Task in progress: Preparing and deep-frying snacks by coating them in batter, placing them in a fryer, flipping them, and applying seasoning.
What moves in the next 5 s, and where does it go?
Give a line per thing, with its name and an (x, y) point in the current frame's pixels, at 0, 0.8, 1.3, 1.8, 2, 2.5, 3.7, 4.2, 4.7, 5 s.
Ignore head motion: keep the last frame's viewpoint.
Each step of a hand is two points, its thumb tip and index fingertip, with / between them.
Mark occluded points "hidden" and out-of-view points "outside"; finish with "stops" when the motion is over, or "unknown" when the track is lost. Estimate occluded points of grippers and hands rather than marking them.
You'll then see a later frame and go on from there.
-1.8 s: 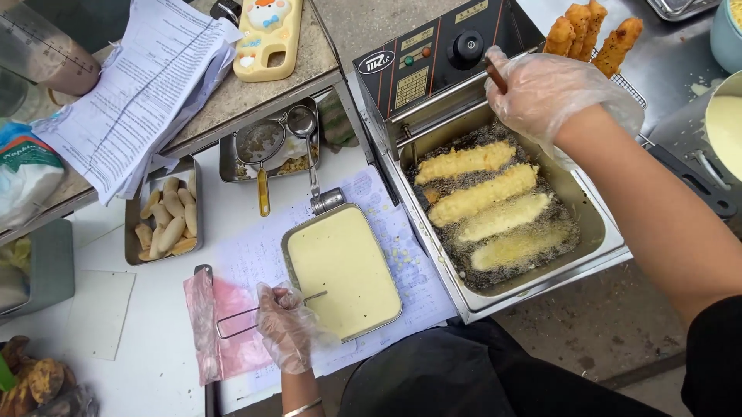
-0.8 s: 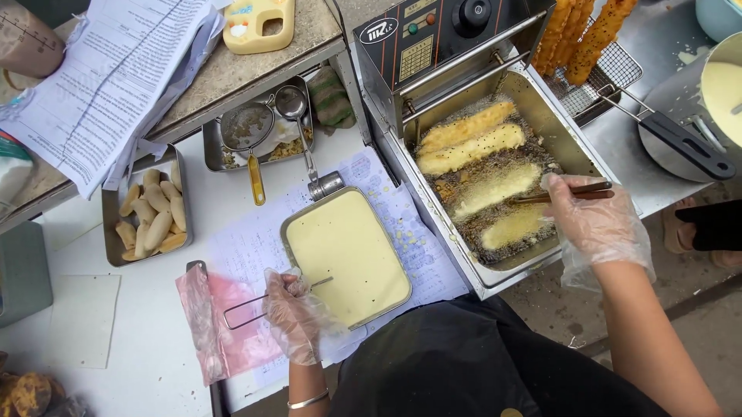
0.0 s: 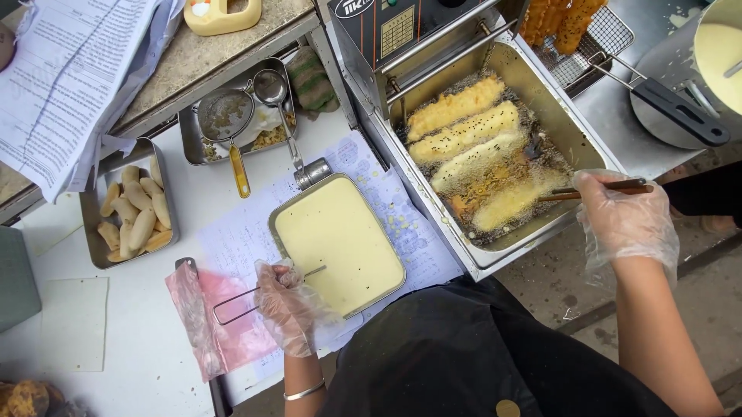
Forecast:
wooden chopsticks: (595, 190) (592, 205) (514, 222) (572, 193) (598, 185) (582, 174) (512, 207) (384, 219) (419, 237) (420, 238)
wire grid dipping rack: (276, 293) (276, 291) (279, 289) (276, 286) (277, 277) (302, 258) (256, 285) (257, 298) (294, 286) (291, 280)
pale battered banana fritter: (518, 199) (505, 170) (497, 173) (492, 178) (488, 172) (491, 153) (423, 211) (326, 264) (326, 264) hidden
left hand: (260, 265)/(280, 276) (259, 266)/(281, 275) (262, 267)/(282, 273) (258, 263)/(279, 269) (248, 260)/(269, 264) (240, 244)/(261, 252) (192, 305)/(219, 309) (184, 311)/(203, 317) (266, 286)/(262, 292) (282, 273)/(271, 263)
right hand: (581, 177)/(584, 184) (572, 211)/(574, 197) (513, 218)/(499, 222) (582, 175)/(564, 181) (671, 165)/(642, 170) (682, 185)/(643, 184) (553, 203)/(545, 207) (378, 206)/(377, 206) (415, 222)/(415, 220) (419, 224)/(418, 223)

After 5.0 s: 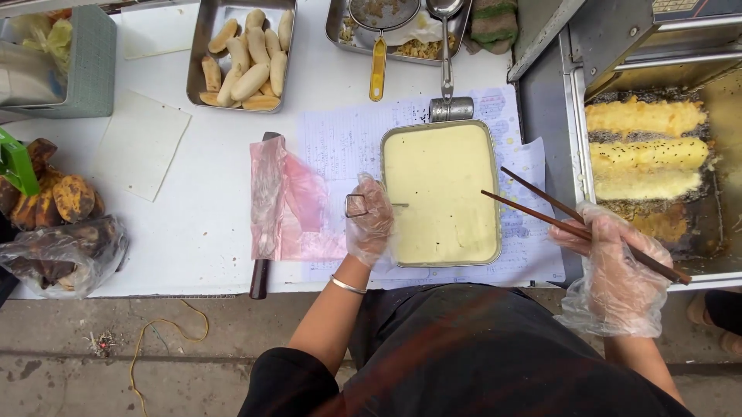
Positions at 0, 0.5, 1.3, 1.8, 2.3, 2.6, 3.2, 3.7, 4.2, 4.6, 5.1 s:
wooden chopsticks: (586, 229) (641, 126) (442, 87) (448, 86) (469, 60) (521, 52) (613, 156) (694, 250) (611, 246) (546, 244) hidden
wire grid dipping rack: (379, 205) (418, 211) (385, 205) (400, 204) (377, 185) (372, 186) (382, 194) (433, 179) (489, 156) (448, 174) (434, 188)
metal seasoning shaker: (451, 109) (451, 109) (448, 110) (458, 111) (469, 97) (465, 50) (557, 134) (637, 207) (598, 209) (514, 259) (512, 209)
pale battered banana fritter: hidden hidden hidden hidden hidden hidden hidden (450, 215) (456, 206) (462, 198) (471, 201)
left hand: (373, 194)/(369, 179) (380, 183)/(383, 177) (362, 159)/(370, 186) (392, 169)/(393, 183) (389, 174)/(382, 168) (384, 164)/(395, 185) (383, 165)/(393, 184) (443, 139)/(434, 180) (517, 128)/(482, 180) (464, 115)/(449, 161) (426, 124)/(421, 163)
right hand: (603, 216)/(585, 213) (593, 122)/(592, 143) (451, 134)/(462, 98) (462, 132)/(470, 98) (470, 115)/(491, 80) (474, 87)/(467, 43) (638, 180)/(670, 109) (632, 250)/(636, 186) (589, 251)/(588, 193) (510, 283)/(488, 224) (497, 244)/(485, 185)

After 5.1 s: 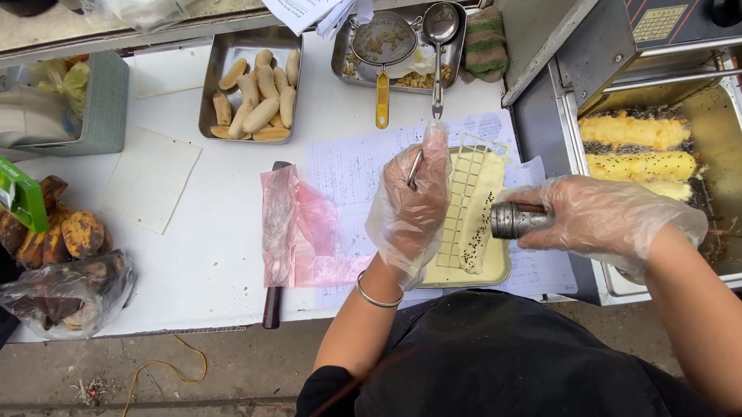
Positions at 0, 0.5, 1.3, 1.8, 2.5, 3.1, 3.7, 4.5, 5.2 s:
wooden chopsticks: hidden hidden (499, 161) (480, 138) (494, 115) (539, 202) (575, 239) (627, 303) outside
wire grid dipping rack: (450, 203) (440, 208) (413, 205) (397, 193) (410, 198) (414, 212) (416, 222) (418, 223) (480, 200)
metal seasoning shaker: (522, 220) (524, 166) (475, 89) (453, 82) (457, 103) stops
pale battered banana fritter: (482, 214) (470, 222) (434, 224) (418, 212) (439, 214) (447, 226) (451, 236) (453, 236) (525, 217)
left hand: (440, 144)/(436, 180) (429, 148)/(422, 186) (408, 148)/(408, 187) (395, 141)/(393, 180) (396, 157)/(406, 158) (385, 157)/(390, 166) (373, 152)/(381, 172) (377, 153)/(381, 172) (403, 94)/(410, 129)
right hand: (510, 254)/(493, 199) (517, 198)/(512, 143) (469, 103)/(478, 84) (447, 102)/(460, 71) (470, 62)/(480, 59) (541, 185)/(536, 199) (571, 234)/(571, 232) (617, 308)/(618, 300) outside

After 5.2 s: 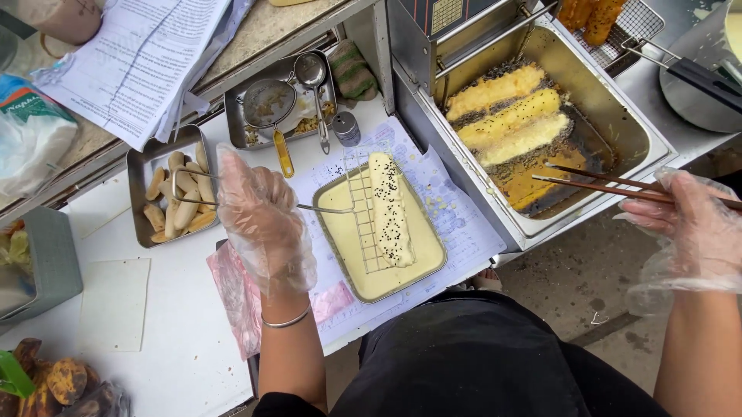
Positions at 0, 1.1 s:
wooden chopsticks: (638, 190) (616, 172)
wire grid dipping rack: (348, 212) (370, 246)
pale battered banana fritter: (391, 210) (416, 228)
pale battered banana fritter: (523, 139) (561, 172)
left hand: (237, 161)/(257, 184) (253, 237)/(276, 250)
right hand: (664, 174)/(649, 180) (605, 187)/(595, 173)

